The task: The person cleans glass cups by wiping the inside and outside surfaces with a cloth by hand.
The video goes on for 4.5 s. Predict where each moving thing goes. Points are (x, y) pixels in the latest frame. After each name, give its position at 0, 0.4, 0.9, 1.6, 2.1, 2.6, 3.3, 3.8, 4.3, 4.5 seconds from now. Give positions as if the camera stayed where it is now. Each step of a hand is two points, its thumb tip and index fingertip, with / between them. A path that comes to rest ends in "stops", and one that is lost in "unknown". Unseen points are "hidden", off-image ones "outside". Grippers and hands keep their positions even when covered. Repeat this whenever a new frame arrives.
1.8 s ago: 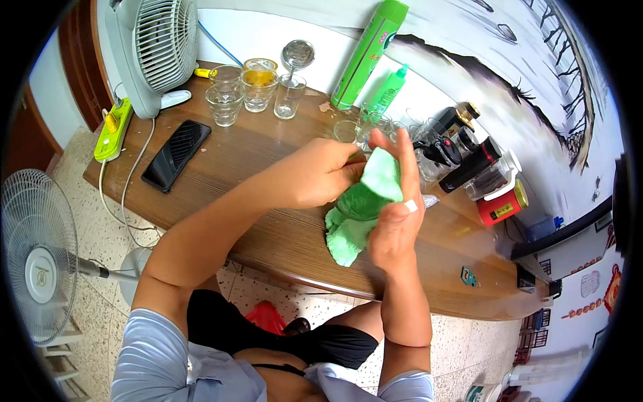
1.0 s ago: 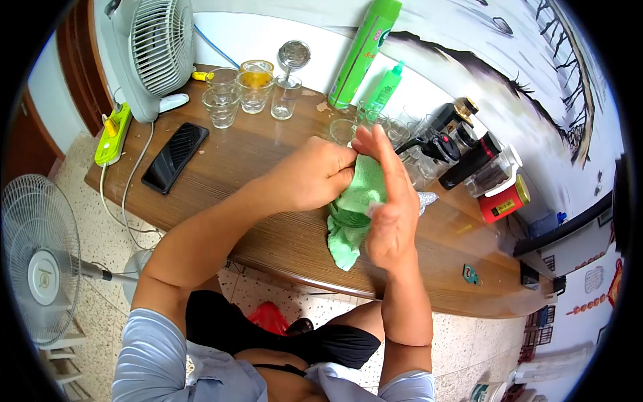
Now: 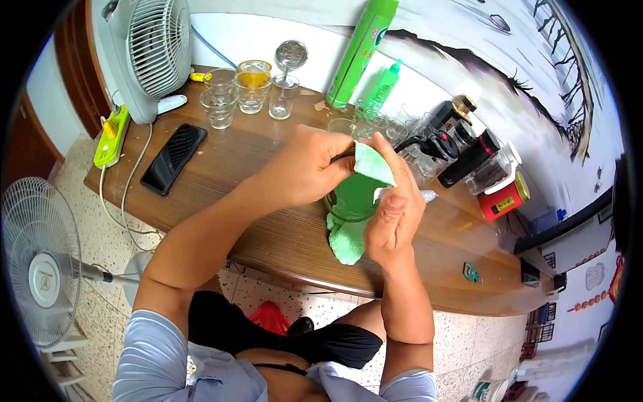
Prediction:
green cloth: (356, 203) (349, 211) (356, 196) (356, 207) (358, 195) (350, 203) (344, 223) (383, 179) (353, 225) (345, 235)
clear glass cup: (353, 189) (354, 175) (353, 140) (352, 181) (349, 173) (342, 197) (376, 168) (375, 171) (378, 171) (369, 169)
left hand: (354, 161)/(353, 158) (362, 154)/(329, 155) (349, 119)/(332, 138) (364, 158)/(341, 157) (355, 158)/(334, 170) (353, 180)/(336, 166) (372, 172)/(362, 169) (377, 193)/(352, 187) (387, 183)/(349, 180) (374, 158)/(348, 172)
right hand: (392, 189)/(378, 137) (402, 152)/(358, 152) (398, 163)/(383, 141) (403, 169)/(365, 148) (317, 212)/(385, 134) (315, 233)/(364, 126) (344, 180)/(412, 124) (347, 181)/(425, 121) (345, 197)/(387, 126) (334, 189)/(396, 130)

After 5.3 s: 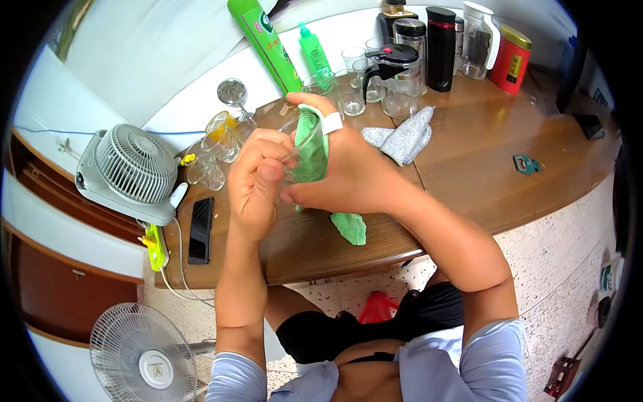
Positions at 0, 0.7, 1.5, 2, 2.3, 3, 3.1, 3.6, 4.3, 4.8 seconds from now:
green cloth: (311, 159) (302, 149) (301, 136) (299, 157) (307, 134) (301, 157) (298, 156) (325, 183) (329, 180) (308, 197)
clear glass cup: (303, 147) (290, 152) (287, 144) (285, 139) (295, 137) (284, 135) (287, 138) (303, 176) (311, 178) (299, 149)
left hand: (272, 163)/(291, 162) (269, 145)/(293, 172) (294, 157)/(302, 177) (244, 138)/(270, 164) (287, 152)/(292, 180) (253, 136)/(271, 164) (266, 139)/(278, 167) (276, 158)/(288, 175) (270, 163)/(295, 179) (269, 142)/(284, 147)
right hand: (290, 194)/(297, 96) (278, 180)/(298, 88) (288, 171)/(303, 89) (273, 189)/(302, 104) (287, 166)/(309, 88) (274, 183)/(301, 113) (274, 184)/(306, 102) (321, 104)/(290, 125) (327, 96)/(284, 126) (293, 148)/(306, 110)

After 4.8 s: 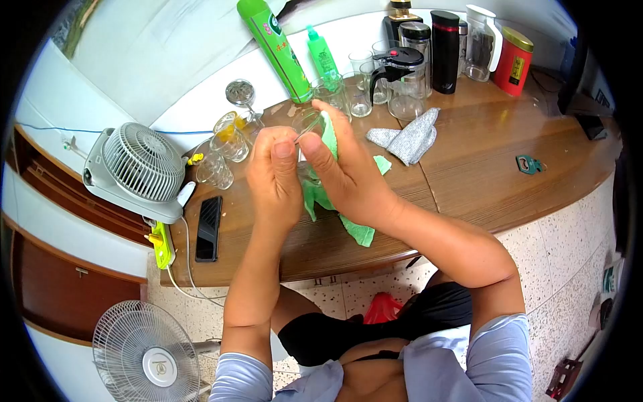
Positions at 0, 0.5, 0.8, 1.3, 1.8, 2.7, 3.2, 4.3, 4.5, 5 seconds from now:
green cloth: (320, 193) (348, 190) (347, 200) (339, 185) (339, 188) (340, 222) (343, 194) (329, 184) (321, 191) (320, 188)
clear glass cup: (311, 147) (330, 153) (321, 152) (325, 159) (319, 155) (246, 147) (239, 156) (240, 161) stops
clear ribbed glass cup: (299, 130) (299, 130) (299, 130) (299, 130) (299, 130) (299, 130) (299, 130) (309, 147) (303, 150) (285, 151)
left hand: (283, 139)/(296, 145) (282, 147)/(315, 155) (306, 149)/(312, 158) (316, 153)/(314, 154) (328, 166)/(311, 163) (255, 147)/(242, 153) (251, 162)/(245, 162) (314, 137)/(319, 138) (316, 147)/(325, 139) (290, 128)/(306, 132)
right hand: (306, 145)/(317, 110) (328, 101)/(307, 120) (308, 126)/(326, 121) (337, 93)/(303, 115) (344, 88)/(312, 95) (293, 196)/(305, 202) (315, 139)/(324, 156) (301, 138)/(313, 108) (294, 147)/(313, 97) (301, 150)/(310, 103)

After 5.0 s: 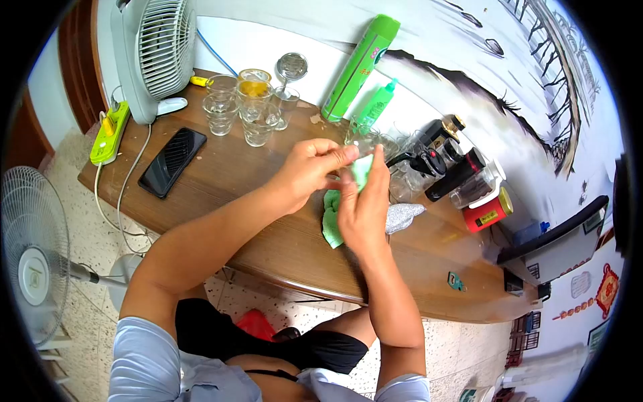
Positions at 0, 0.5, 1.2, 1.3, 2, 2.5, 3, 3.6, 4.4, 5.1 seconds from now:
green cloth: (335, 211) (351, 209) (305, 191) (298, 183) (307, 204) (298, 192) (313, 187) (310, 222) (319, 229) (309, 223)
clear ribbed glass cup: (350, 169) (358, 180) hidden hidden hidden hidden (369, 181) (383, 163) (365, 185) (341, 203)
left hand: (351, 150)/(353, 160) (362, 178)/(354, 181) (316, 126)/(330, 128) (305, 125)/(311, 123) (330, 123)/(330, 128) (296, 164)/(291, 164) (321, 132)/(321, 129) (371, 211)/(366, 168) (356, 166)/(364, 149) (337, 149)/(356, 166)
right hand: (347, 174)/(379, 147) (399, 163)/(374, 148) (364, 164)/(363, 152) (362, 162)/(364, 154) (355, 166)/(348, 171) (361, 165)/(362, 173) (382, 165)/(377, 177) (418, 163)/(400, 174) (369, 168)/(372, 184) (337, 184)/(352, 207)

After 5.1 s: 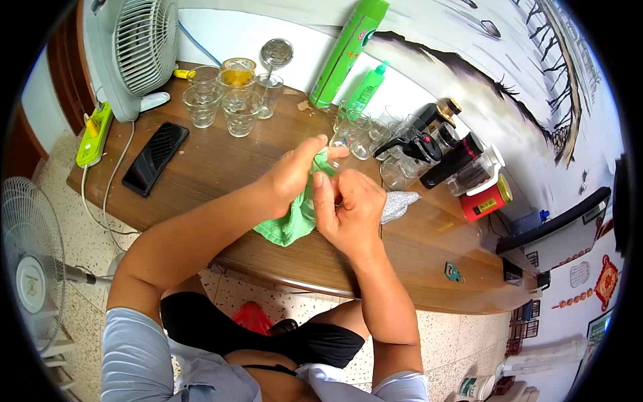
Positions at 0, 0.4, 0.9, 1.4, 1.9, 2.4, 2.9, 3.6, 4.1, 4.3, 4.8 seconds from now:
green cloth: (294, 215) (296, 231) (292, 217) (292, 219) (315, 209) (301, 198) (291, 186) (302, 207) (307, 221) (308, 236) (299, 206)
clear ribbed glass cup: (321, 195) (346, 171) (317, 193) (321, 191) (342, 173) (316, 193) (361, 168) (325, 193) (345, 170) (359, 173) (324, 191)
left hand: (321, 135)/(344, 154) (340, 159)/(342, 144) (321, 136)/(334, 145) (327, 128)/(338, 139) (334, 144)/(347, 163) (317, 137)/(340, 154) (351, 171)/(355, 147) (324, 135)/(343, 154) (331, 142)/(352, 151) (349, 174)/(344, 147) (327, 130)/(332, 128)
right hand: (319, 174)/(337, 198) (359, 151)/(362, 179) (324, 167)/(338, 194) (325, 164)/(340, 191) (351, 153)/(361, 183) (319, 170)/(334, 194) (378, 147)/(374, 174) (334, 169)/(338, 197) (361, 155)/(356, 178) (385, 148)/(373, 174) (329, 165)/(333, 192)

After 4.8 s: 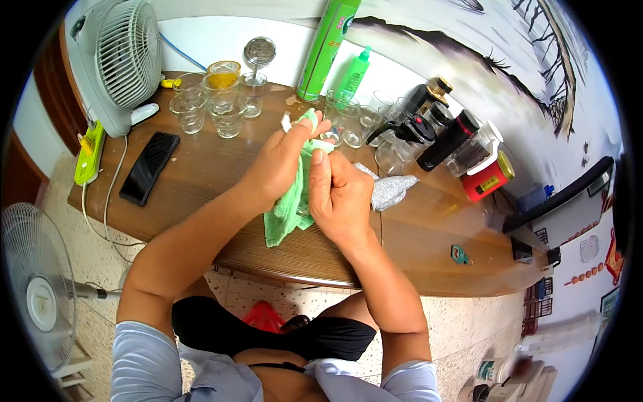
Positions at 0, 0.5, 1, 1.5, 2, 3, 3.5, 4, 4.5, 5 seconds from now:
green cloth: (290, 199) (304, 210) (303, 198) (284, 188) (312, 213) (302, 207) (305, 217) (320, 211) (298, 209) (315, 201)
clear ribbed glass cup: (311, 181) (337, 162) (334, 162) (342, 168) (349, 174) (329, 194) (340, 184) (351, 174) (325, 179) (336, 173)
left hand: (309, 120)/(317, 118) (332, 146)/(337, 145) (314, 123)/(336, 144) (306, 113)/(320, 110) (335, 148)/(339, 159) (318, 120)/(339, 126) (319, 126)/(334, 125) (332, 149)/(343, 163) (309, 138)/(317, 147) (324, 142)/(326, 157)
right hand: (313, 154)/(321, 181) (350, 136)/(350, 162) (336, 157)/(340, 155) (300, 184)/(315, 191) (365, 141)/(364, 163) (346, 147)/(341, 170) (331, 153)/(337, 180) (375, 137)/(368, 162) (341, 147)/(345, 167) (354, 144)/(353, 157)

